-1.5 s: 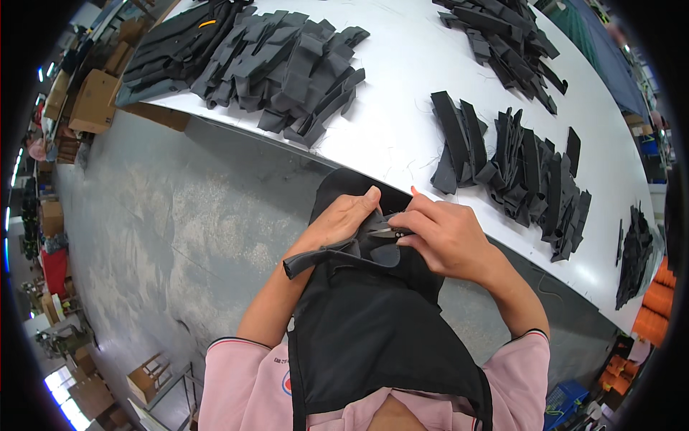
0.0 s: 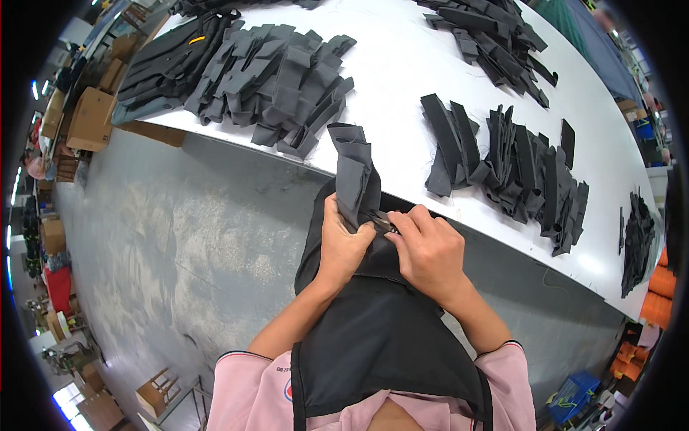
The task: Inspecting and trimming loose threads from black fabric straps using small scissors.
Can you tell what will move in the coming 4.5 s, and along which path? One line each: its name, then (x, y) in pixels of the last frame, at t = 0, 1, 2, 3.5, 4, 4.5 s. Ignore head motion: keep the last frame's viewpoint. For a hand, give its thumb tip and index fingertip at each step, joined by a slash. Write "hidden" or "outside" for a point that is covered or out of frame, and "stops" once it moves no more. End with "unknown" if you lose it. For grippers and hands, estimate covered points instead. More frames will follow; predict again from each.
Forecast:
dark grey fabric strap: (356, 192) (350, 188) (350, 194) (356, 198) (358, 203) (361, 206)
small thread snips with orange cord: (392, 225) (383, 226) (380, 248) (403, 226) (402, 237) (406, 240)
left hand: (371, 221)/(353, 192) (346, 191)/(366, 186) (329, 183)/(360, 179) (337, 192)/(360, 188) (342, 198)/(365, 196) (347, 205)/(367, 204)
right hand: (395, 235)/(394, 217) (373, 233)/(379, 218) (380, 253)/(382, 239) (399, 231)/(407, 216) (393, 243)/(401, 225) (399, 244)/(407, 233)

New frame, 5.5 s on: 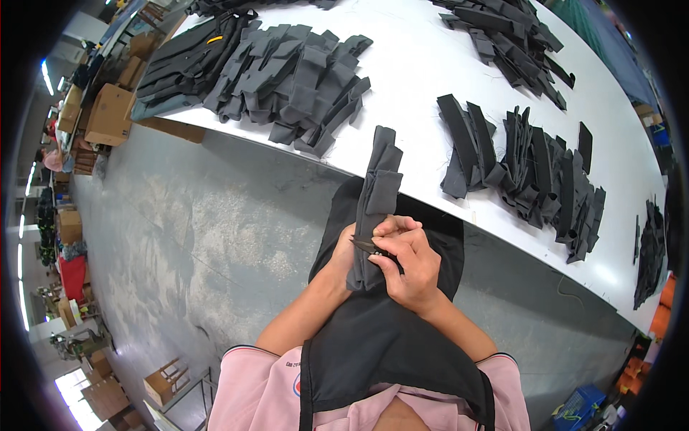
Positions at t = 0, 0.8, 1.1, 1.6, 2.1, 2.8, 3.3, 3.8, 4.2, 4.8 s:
dark grey fabric strap: (375, 210) (369, 213) (377, 222) (375, 226) (369, 232) (381, 228) (387, 242) (394, 228) (385, 250) (387, 253)
small thread snips with orange cord: (376, 250) (422, 238) (420, 214) (419, 216) (417, 223) (435, 211) (441, 208) (442, 217) (434, 218) (441, 218)
left hand: (380, 215)/(378, 235) (362, 197)/(379, 196) (374, 207)/(386, 206) (375, 211)/(385, 213) (368, 218)/(379, 221) (373, 210)/(386, 194) (389, 214)/(406, 197) (390, 216)/(401, 201) (391, 213)/(406, 198) (393, 216)/(410, 203)
right hand: (374, 254)/(379, 241) (405, 245)/(417, 220) (414, 219)/(419, 200) (415, 221)/(420, 204) (416, 226)/(418, 211) (426, 215)/(431, 197) (429, 210)/(438, 198) (432, 214)/(431, 209) (430, 218)/(436, 206) (437, 220)/(445, 206)

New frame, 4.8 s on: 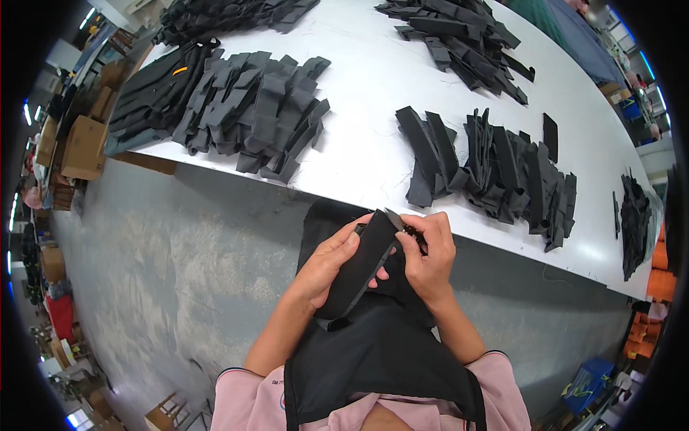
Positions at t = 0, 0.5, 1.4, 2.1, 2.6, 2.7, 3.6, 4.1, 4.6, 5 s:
dark grey fabric strap: (357, 268) (358, 270) (362, 280) (350, 227) (350, 224) (351, 224) (350, 255) (354, 254) stops
small thread snips with orange cord: (406, 228) (407, 231) (411, 240) (415, 242) (418, 239) (412, 240) (403, 213) (371, 238) (374, 241) (375, 243)
left hand: (358, 233)/(375, 218) (361, 236)/(377, 220) (368, 253)/(389, 243) (363, 246)/(368, 228) (362, 245)/(368, 225) (365, 244)/(369, 224) (358, 237)/(364, 236) (362, 239)/(362, 230) (364, 247)/(366, 234) (365, 249)/(369, 237)
right hand: (403, 231)/(408, 217) (405, 233)/(407, 220) (421, 244)/(411, 228) (411, 249)/(414, 233) (415, 243)/(419, 230) (410, 244)/(413, 234) (390, 219)/(400, 205) (375, 241)/(372, 228) (381, 245)/(378, 234) (379, 248)/(379, 235)

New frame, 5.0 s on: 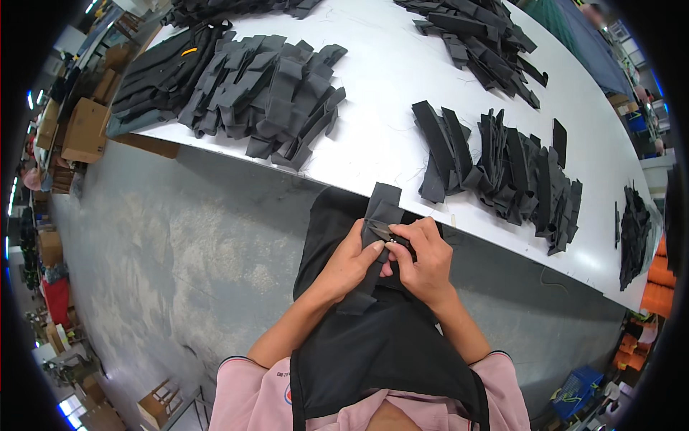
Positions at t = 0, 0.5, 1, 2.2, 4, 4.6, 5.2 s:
dark grey fabric strap: (372, 248) (374, 248) (375, 250) (373, 248) (374, 249) (378, 244) (377, 233)
small thread snips with orange cord: (392, 237) (394, 236) (394, 239) (407, 237) (420, 241) (400, 262) (392, 241)
right hand: (395, 242)/(397, 229) (392, 242)/(394, 230) (394, 244)/(395, 229) (403, 242)/(409, 226) (415, 247)/(420, 233) (394, 266)/(389, 246) (391, 247)/(392, 229)

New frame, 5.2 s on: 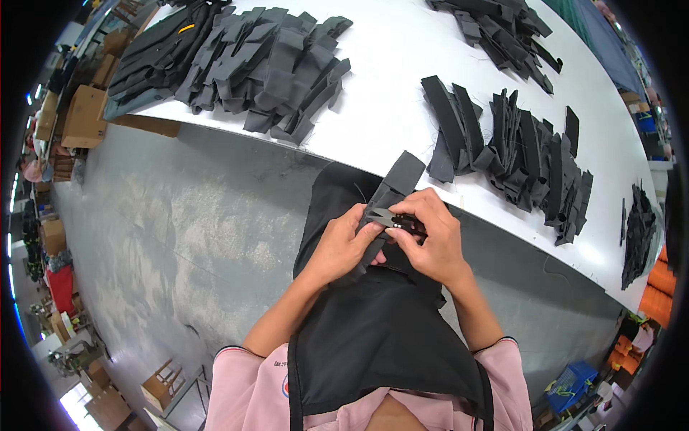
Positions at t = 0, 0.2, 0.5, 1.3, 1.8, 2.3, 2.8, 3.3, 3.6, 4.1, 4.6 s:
small thread snips with orange cord: (396, 221) (397, 222) (394, 219) (400, 226) (403, 225) (404, 227) (423, 206) (427, 209) (411, 207) stops
left hand: (378, 221)/(381, 221) (377, 224)/(376, 221) (374, 223)/(367, 211) (364, 202)/(377, 204) (369, 198)/(378, 202) (370, 200)/(378, 206) (370, 206)/(379, 193) (372, 214)/(376, 193) (380, 225)/(376, 196) (380, 228)/(377, 204) (383, 232)/(381, 199)
right hand: (395, 228)/(397, 209) (402, 229)/(403, 212) (396, 230)/(400, 213) (400, 232)/(405, 218) (401, 228)/(406, 216) (405, 231)/(408, 218) (418, 212)/(428, 196) (422, 210)/(430, 200) (411, 212)/(419, 198) stops

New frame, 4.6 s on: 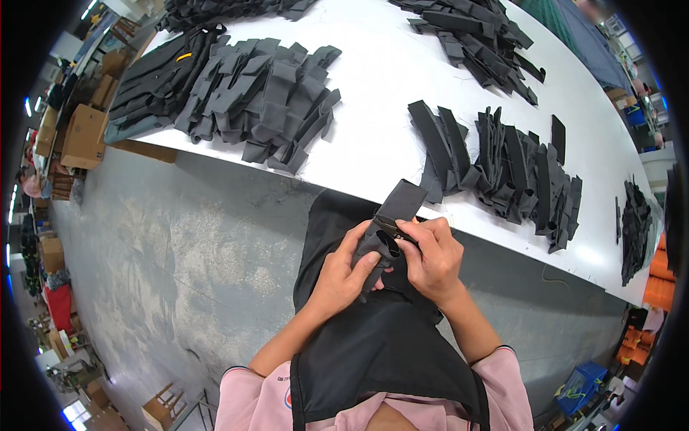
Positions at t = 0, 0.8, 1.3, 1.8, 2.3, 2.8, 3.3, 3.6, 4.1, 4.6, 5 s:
dark grey fabric strap: (381, 236) (383, 236) (340, 195) (339, 194) (330, 195) (331, 197) (334, 198) (342, 197) (344, 209) stops
small thread snips with orange cord: (398, 232) (404, 229) (392, 269) (383, 272) (372, 270) (379, 271) (368, 271) (381, 246) (366, 303) (380, 260) (383, 262)
left hand: (376, 254)/(373, 223) (375, 253)/(371, 224) (327, 185)/(347, 189) (322, 184)/(349, 189) (314, 186)/(337, 188) (310, 190)/(344, 192) (312, 189)/(346, 192) (325, 191)/(347, 189) (336, 190)/(351, 190) (338, 195)/(352, 194) (337, 196)/(352, 197)
right hand: (402, 238)/(403, 222) (401, 231)/(403, 219) (389, 277)/(392, 261) (380, 275)/(383, 263) (372, 274)/(374, 261) (377, 276)/(382, 263) (371, 275)/(373, 265) (370, 252)/(373, 220) (370, 298)/(361, 283) (386, 265)/(382, 249) (390, 270)/(386, 254)

